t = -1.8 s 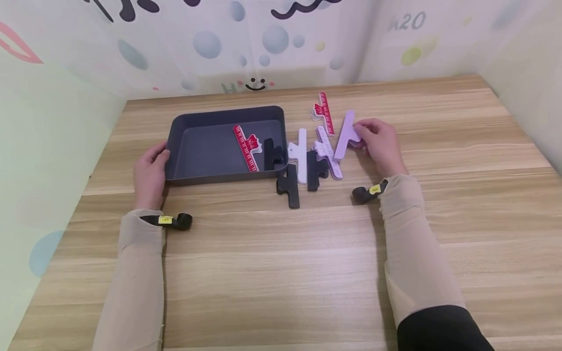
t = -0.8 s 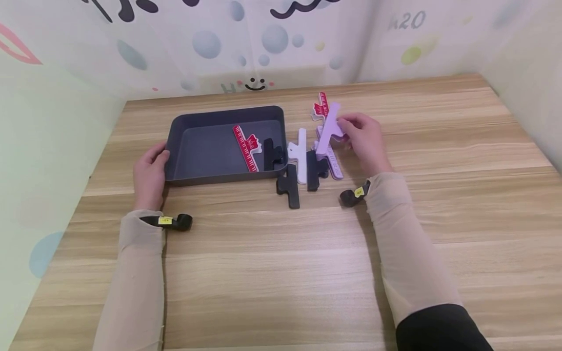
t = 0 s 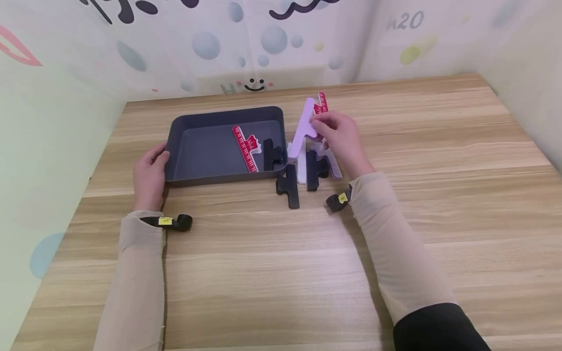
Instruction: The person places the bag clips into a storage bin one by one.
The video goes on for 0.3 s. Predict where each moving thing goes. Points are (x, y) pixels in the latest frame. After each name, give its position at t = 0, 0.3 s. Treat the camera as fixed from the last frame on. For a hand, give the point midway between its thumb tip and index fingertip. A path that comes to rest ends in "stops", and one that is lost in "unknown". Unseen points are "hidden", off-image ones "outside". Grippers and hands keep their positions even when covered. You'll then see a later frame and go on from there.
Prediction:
purple bag clip: (304, 128) (292, 133)
right hand: (310, 122) (298, 126)

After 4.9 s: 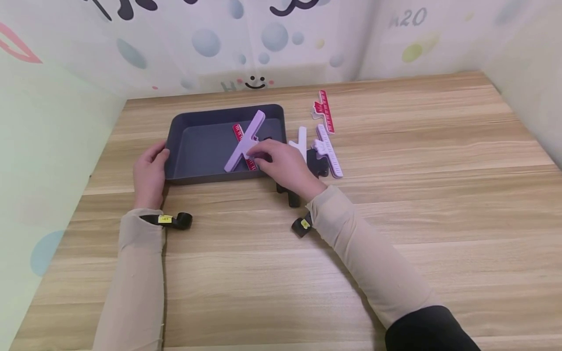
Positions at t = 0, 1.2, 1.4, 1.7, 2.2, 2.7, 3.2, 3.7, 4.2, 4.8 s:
purple bag clip: (246, 142) (249, 146) (249, 147) (249, 147) (249, 148) (251, 148) (240, 146) (214, 148) stops
right hand: (251, 158) (249, 163) (249, 163) (249, 163) (249, 163) (251, 161) (248, 162) (248, 164) (253, 156) (283, 135)

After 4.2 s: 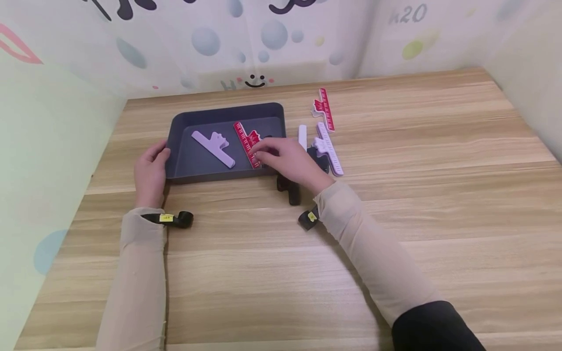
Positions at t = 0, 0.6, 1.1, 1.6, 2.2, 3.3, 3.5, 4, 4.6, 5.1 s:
right hand: (253, 155) (283, 134) (307, 128) (319, 126) (312, 136) (314, 136) (315, 134) (321, 130) (324, 128) (325, 126)

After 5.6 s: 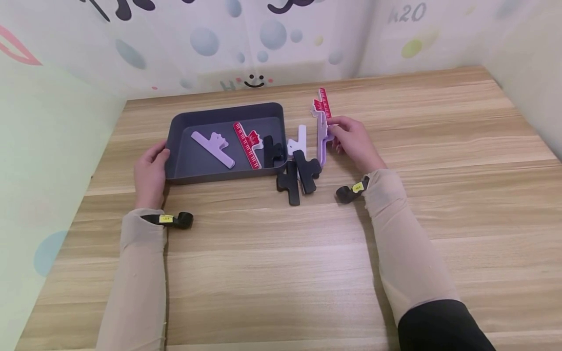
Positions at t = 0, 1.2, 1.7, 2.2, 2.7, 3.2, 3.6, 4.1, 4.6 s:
purple bag clip: (323, 138) (327, 132) (325, 127) (315, 125) (302, 128) (293, 133) (284, 136) (282, 138) (280, 140)
right hand: (326, 124) (332, 119) (332, 114) (321, 115) (309, 118) (300, 123) (291, 129) (289, 129) (288, 132)

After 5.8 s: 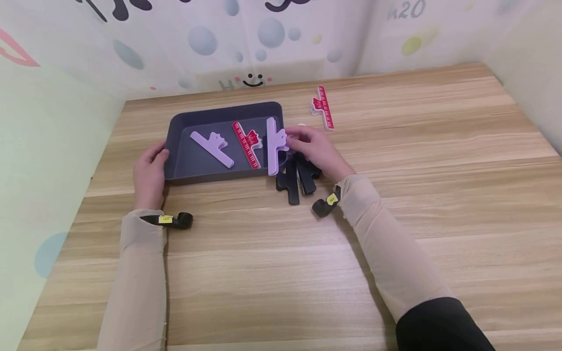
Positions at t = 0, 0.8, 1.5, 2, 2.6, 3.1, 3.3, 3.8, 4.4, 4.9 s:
purple bag clip: (274, 145) (272, 146) (271, 146) (271, 144) (270, 143) (270, 143) (270, 143) (265, 145) (260, 141) (260, 141)

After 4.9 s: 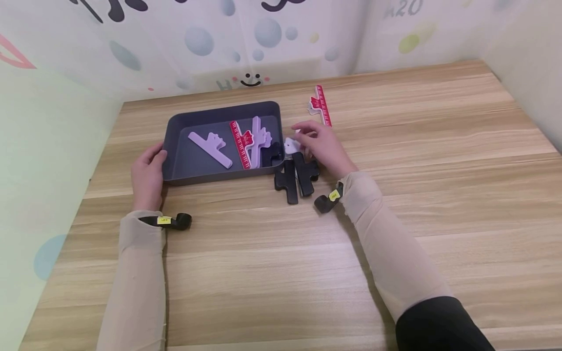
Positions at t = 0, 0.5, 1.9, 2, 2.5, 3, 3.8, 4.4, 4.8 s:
black bag clip: (306, 174) (314, 179) (318, 181) (318, 181) (316, 183) (314, 183) (316, 172) stops
right hand: (291, 133) (288, 143) (311, 145) (313, 147) (315, 158) (316, 170) (318, 160) (314, 163) (314, 164)

